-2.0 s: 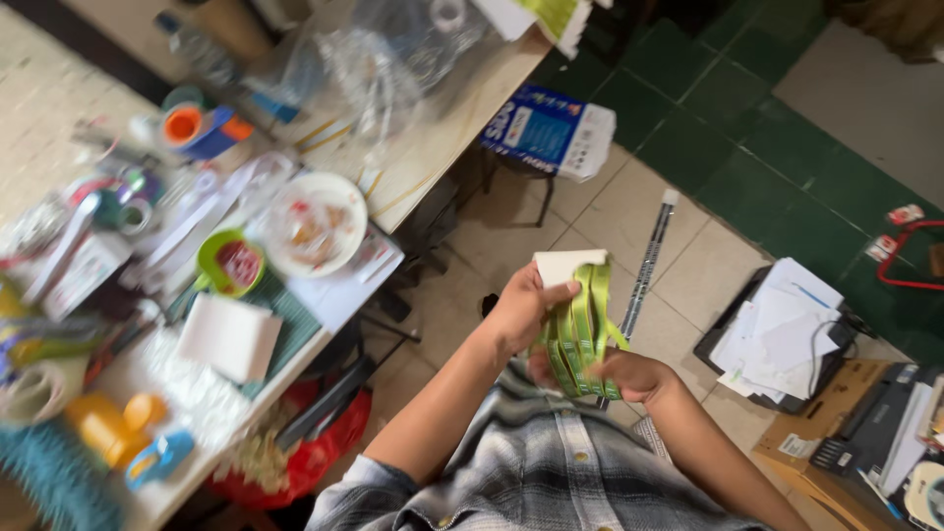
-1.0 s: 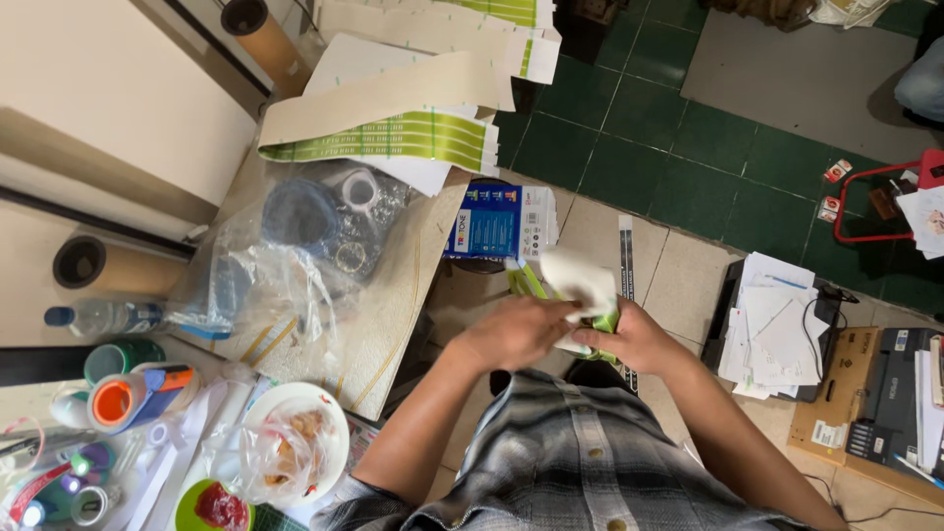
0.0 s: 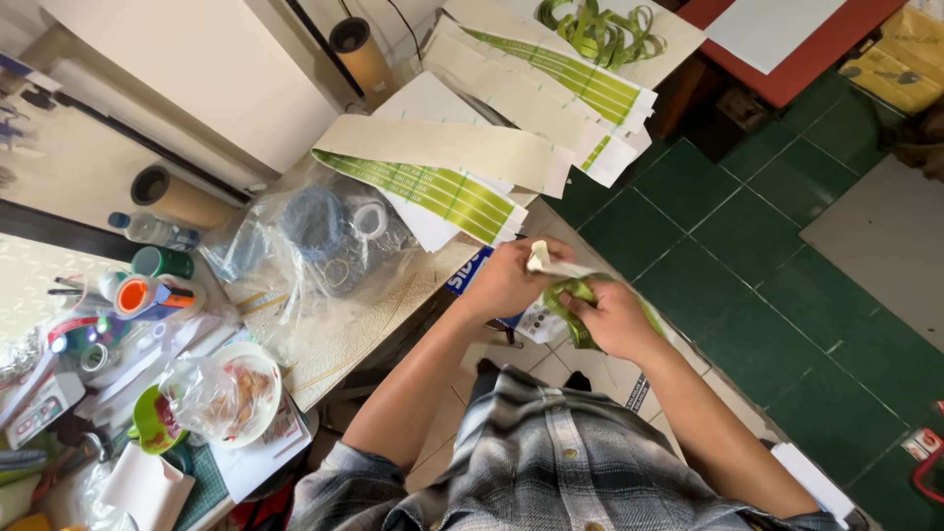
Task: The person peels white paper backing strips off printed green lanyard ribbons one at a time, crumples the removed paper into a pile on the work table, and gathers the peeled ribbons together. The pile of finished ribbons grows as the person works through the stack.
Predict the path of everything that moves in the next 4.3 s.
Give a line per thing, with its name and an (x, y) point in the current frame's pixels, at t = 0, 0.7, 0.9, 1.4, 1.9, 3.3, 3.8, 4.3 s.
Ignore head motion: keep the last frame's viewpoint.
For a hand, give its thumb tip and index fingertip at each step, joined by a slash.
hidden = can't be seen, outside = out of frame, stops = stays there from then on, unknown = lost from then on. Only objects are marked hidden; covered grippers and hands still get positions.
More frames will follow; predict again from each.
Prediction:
bunch of green printed lanyard ribbons: (578, 307) (615, 312) (600, 328) (594, 258) (640, 269) (800, 136) (778, 133) (740, 105)
large cream backing paper strip: (546, 261) (536, 242) (565, 272) (511, 222) (571, 290) (510, 203) (517, 170) (549, 120)
small white backing paper piece: hidden hidden hidden (673, 241) (724, 233) (866, 103) hidden hidden
left hand: (552, 273)/(563, 252) (555, 256)/(548, 231) (577, 283)/(568, 256) (509, 230)/(512, 192) (568, 287)/(559, 279) (530, 155)/(531, 152) (527, 119)/(522, 113) (538, 74)/(540, 68)
right hand: (567, 301)/(568, 301) (630, 327)/(609, 329) (575, 306)/(572, 304) (585, 284)/(592, 301) (655, 288)/(642, 290) (804, 152)/(796, 161) (806, 124)/(791, 131) (763, 98)/(740, 108)

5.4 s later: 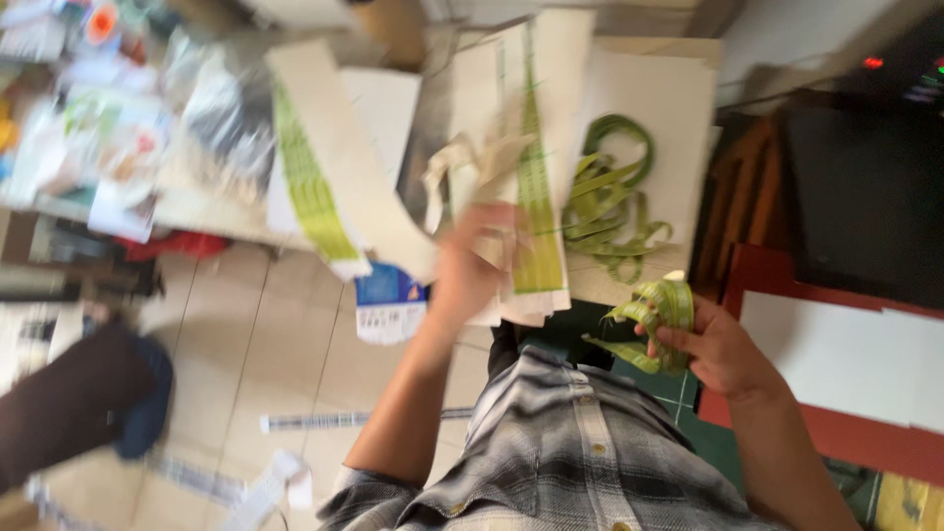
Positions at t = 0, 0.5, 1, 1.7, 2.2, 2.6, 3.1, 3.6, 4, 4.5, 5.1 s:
bunch of green printed lanyard ribbons: (658, 317) (622, 304) (618, 348) (524, 340) (514, 330) (527, 327) (595, 307) (572, 324) (591, 322) (620, 324) (694, 327)
small white backing paper piece: hidden hidden hidden (445, 324) (432, 321) hidden hidden hidden hidden (476, 287) (565, 327)
left hand: (528, 247)/(518, 211) outside outside (522, 369)/(532, 347) (505, 343)/(503, 330) (479, 310)/(478, 310) (476, 311)/(485, 313) (549, 337)/(550, 317) (557, 334)/(559, 336) (420, 290)/(418, 295) (540, 339)/(537, 328)
right hand: (663, 331)/(651, 312) (648, 323)/(636, 301) (654, 347)/(635, 309) (539, 375)/(525, 354) (509, 370)/(512, 332) (527, 374)/(514, 350) (586, 341)/(576, 329) (560, 343)/(552, 339) (580, 334)/(574, 334) (653, 327)/(663, 348) (732, 331)/(732, 318)

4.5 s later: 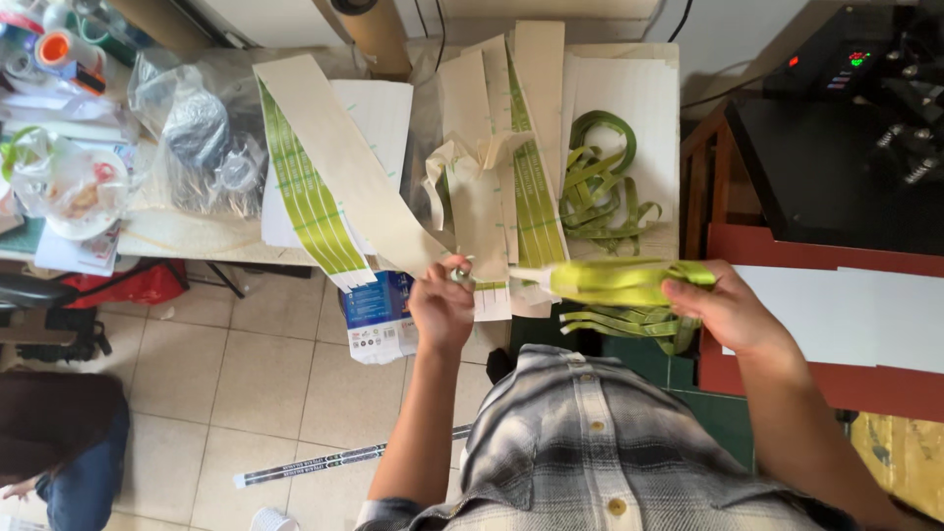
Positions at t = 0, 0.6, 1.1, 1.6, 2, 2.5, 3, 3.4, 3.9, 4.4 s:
bunch of green printed lanyard ribbons: (637, 288) (704, 280) (692, 285) (640, 321) (615, 325) (643, 300) (609, 285) (610, 297) (636, 286) (533, 288)
small white backing paper piece: (494, 273) (582, 301) (498, 245) (448, 233) (443, 159) hidden hidden hidden hidden hidden
left hand: (439, 282)/(437, 287) (561, 315)/(554, 307) (481, 256)/(485, 249) (435, 235)/(436, 228) (460, 164)/(462, 151) (460, 147)/(427, 99) (471, 174)/(470, 132) (492, 174)/(461, 129) (629, 298)/(647, 245) (373, 291)/(372, 277)
right hand: (668, 285)/(680, 303) (737, 278)/(737, 266) (712, 256)/(688, 259) (636, 314)/(657, 325) (620, 317)/(628, 329) (665, 279)/(663, 309) (610, 279)/(606, 285) (602, 287)/(610, 296) (646, 302)/(628, 305) (651, 290)/(647, 299)

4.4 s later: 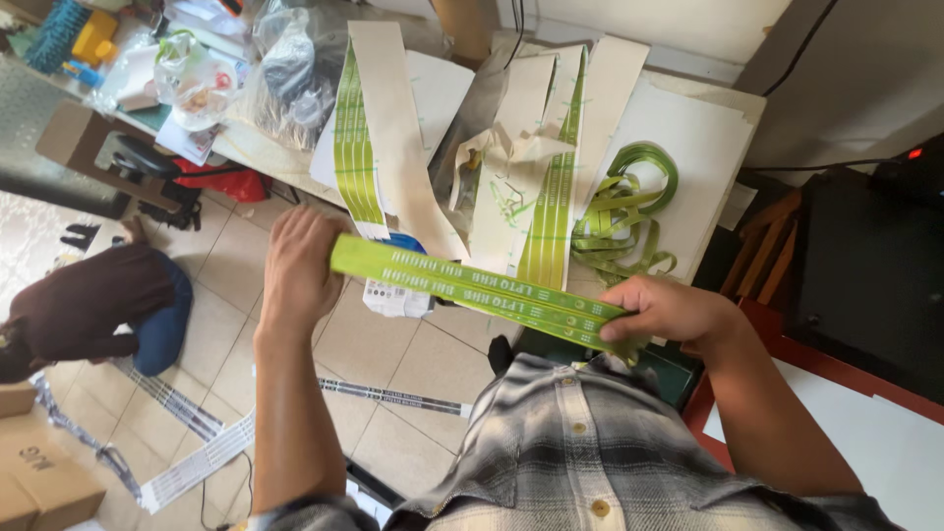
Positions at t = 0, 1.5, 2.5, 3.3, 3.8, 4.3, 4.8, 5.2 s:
bunch of green printed lanyard ribbons: (487, 292) (526, 279) (558, 290) (575, 294) (565, 282) (573, 283) (583, 297) (560, 284)
left hand: (345, 246)/(345, 233) (527, 292)/(534, 307) (536, 287)/(532, 288) (520, 280)/(537, 306) (577, 329)/(568, 314) (554, 296)/(550, 286) (518, 285)/(512, 269) (544, 281)/(545, 283)
right hand: (603, 336)/(601, 343) (562, 282)/(549, 290) (538, 309)/(538, 298) (584, 282)/(573, 304) (564, 297)/(547, 293) (567, 297)/(559, 295) (608, 289)/(592, 289) (554, 308)/(552, 310)

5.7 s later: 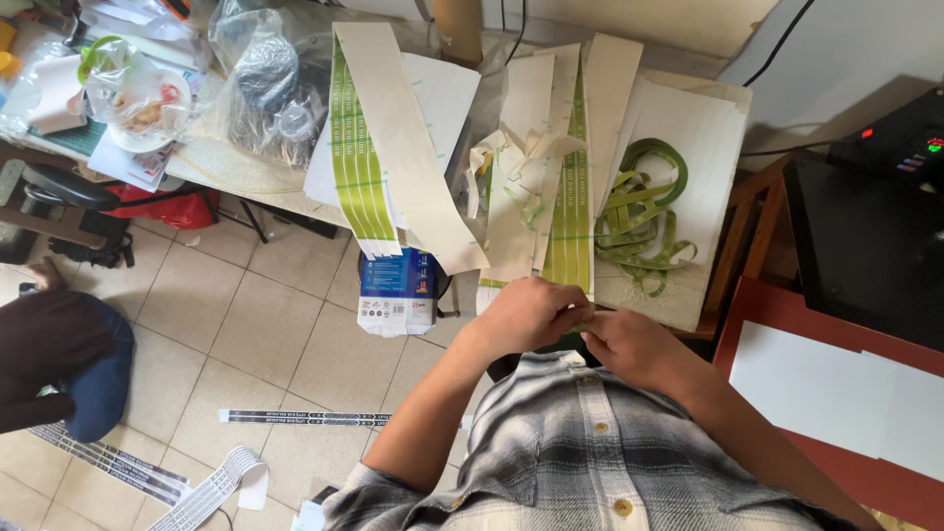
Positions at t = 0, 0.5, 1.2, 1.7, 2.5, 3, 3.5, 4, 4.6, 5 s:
bunch of green printed lanyard ribbons: (572, 336) (604, 323) (649, 309) (663, 302) (680, 325) (708, 285) (775, 301) (764, 304) (801, 329) (741, 327)
left hand: (581, 314)/(578, 308) (488, 239)/(501, 252) (590, 293)/(584, 283) (512, 241)/(510, 249) (602, 296)/(603, 304) (499, 261)/(502, 267) (645, 284)/(660, 297) (594, 286)/(597, 295) (593, 285)/(603, 289) (528, 267)/(530, 304)
right hand: (583, 339)/(584, 333) (617, 319)/(626, 332) (696, 308)/(668, 290) (729, 311)/(710, 284) (773, 329)/(713, 304) (819, 273)/(755, 255) (905, 236)/(889, 258) (884, 234)/(877, 258) outside/(933, 266) (864, 252)/(847, 281)

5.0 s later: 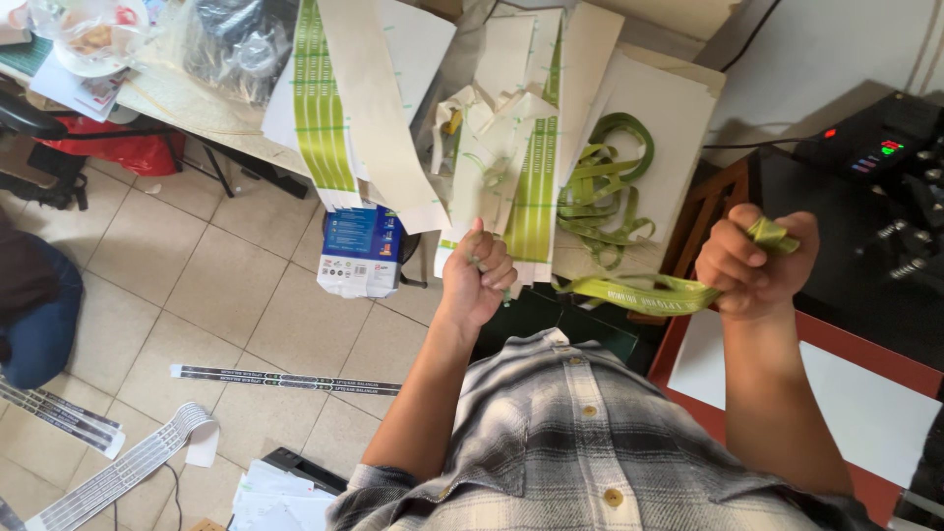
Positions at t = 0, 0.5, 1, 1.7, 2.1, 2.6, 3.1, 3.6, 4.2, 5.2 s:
bunch of green printed lanyard ribbons: (671, 292) (574, 294) (494, 284) (534, 269) (567, 230) (591, 217) (582, 217) (513, 227) (408, 241) (302, 222)
large cream backing paper strip: (487, 114) (487, 114) (487, 114) (487, 114) (487, 114) (491, 108) (465, 74) (490, 202) (318, 244) (208, 215)
small white backing paper piece: hidden hidden hidden hidden hidden hidden (477, 114) (420, 181) (349, 264) (241, 225)
left hand: (474, 221)/(473, 259) (424, 212)/(413, 210) (476, 238)/(467, 234) (493, 215)/(507, 213) (509, 175)/(487, 157) (504, 111)/(480, 114) (464, 89)/(465, 80) (469, 208)/(466, 194) (335, 246)/(326, 225) (227, 212)/(216, 196)
right hand: (788, 223)/(769, 250) (579, 259)/(574, 290) (486, 266)/(495, 255) (523, 244)/(532, 245) (549, 228)/(559, 229) (575, 211)/(578, 208) (561, 211)/(574, 221) (507, 207)/(504, 182) (384, 268)/(380, 222) (287, 223)/(289, 208)

